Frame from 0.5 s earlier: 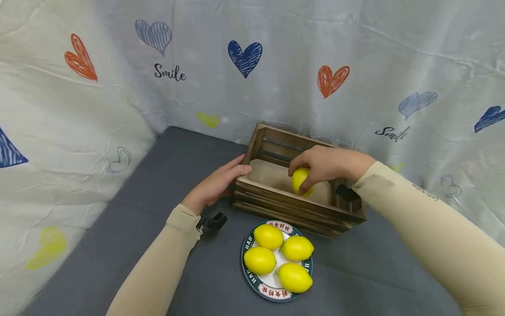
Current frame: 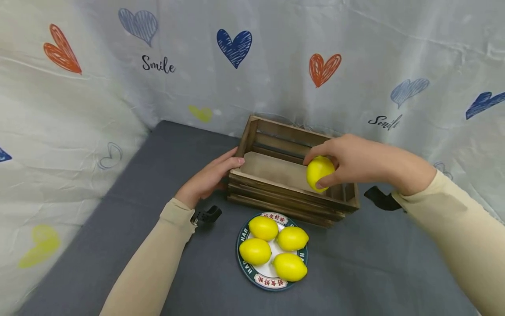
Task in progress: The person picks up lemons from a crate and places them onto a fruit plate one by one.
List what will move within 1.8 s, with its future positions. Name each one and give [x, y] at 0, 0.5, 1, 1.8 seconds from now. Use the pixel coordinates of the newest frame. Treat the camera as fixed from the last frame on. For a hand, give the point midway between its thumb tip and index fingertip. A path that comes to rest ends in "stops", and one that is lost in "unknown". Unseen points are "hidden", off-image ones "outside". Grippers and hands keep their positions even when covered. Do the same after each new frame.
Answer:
yellow lemon: [320, 174] [314, 209] [287, 237] [278, 242]
right hand: [309, 179] [301, 217] [276, 241] [270, 247]

